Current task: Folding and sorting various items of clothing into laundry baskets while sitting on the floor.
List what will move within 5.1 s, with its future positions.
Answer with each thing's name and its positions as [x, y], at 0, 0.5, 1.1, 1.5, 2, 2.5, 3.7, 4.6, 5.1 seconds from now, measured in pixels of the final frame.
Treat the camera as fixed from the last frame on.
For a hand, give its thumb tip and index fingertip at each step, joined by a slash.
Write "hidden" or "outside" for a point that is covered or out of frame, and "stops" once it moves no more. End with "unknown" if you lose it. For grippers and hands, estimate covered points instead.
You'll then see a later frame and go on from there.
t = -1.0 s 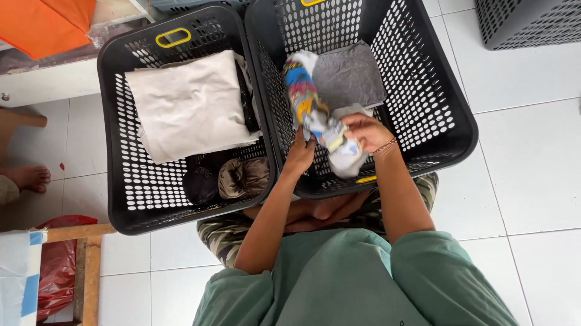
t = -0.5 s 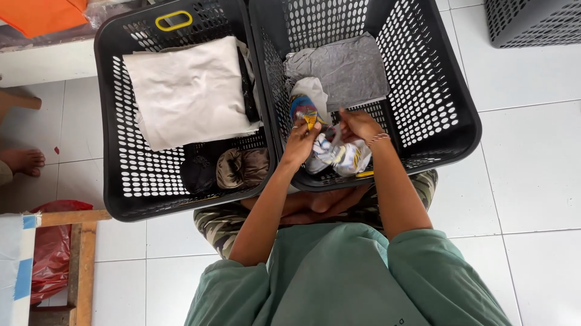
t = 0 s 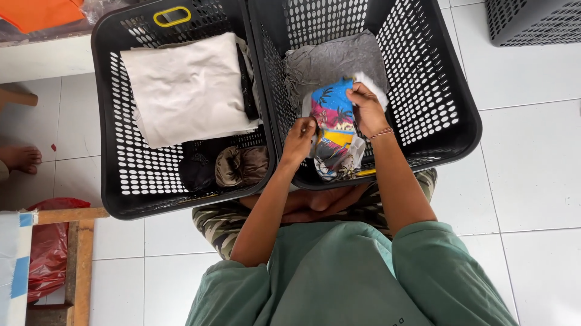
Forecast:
white T-shirt with colorful print: [336, 122] [324, 135] [333, 133] [325, 130] [334, 130] [276, 122] [283, 135] [274, 149] [261, 114]
left hand: [311, 121]/[313, 122] [304, 115]/[308, 114] [319, 131]/[301, 94] [308, 120]/[307, 110] [341, 142]/[326, 113] [230, 126]/[227, 121] [266, 154]/[260, 150] [275, 124]/[271, 99] [206, 59]/[197, 52]
right hand: [345, 95]/[347, 98] [325, 121]/[332, 128] [324, 123]/[331, 119] [324, 138]/[331, 116] [334, 107]/[330, 103] [316, 150]/[312, 138] [313, 164]/[310, 148] [314, 147]/[324, 160] [313, 141]/[319, 146]

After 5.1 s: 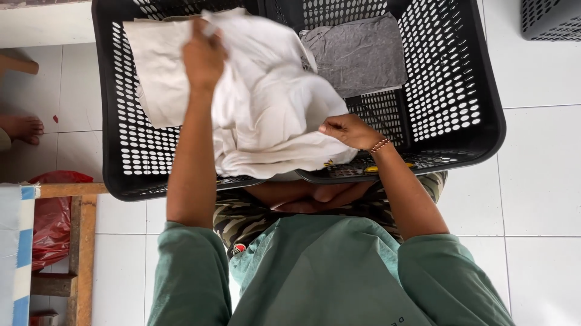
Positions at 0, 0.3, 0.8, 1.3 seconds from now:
white T-shirt with colorful print: [271, 100] [248, 73] [245, 77] [269, 81]
left hand: [216, 36]/[206, 27] [213, 50]/[190, 30] [287, 148]/[279, 141] [271, 150]/[264, 148]
right hand: [323, 132]/[328, 137] [318, 151]/[317, 139] [320, 145]/[313, 132] [424, 77]/[433, 71]

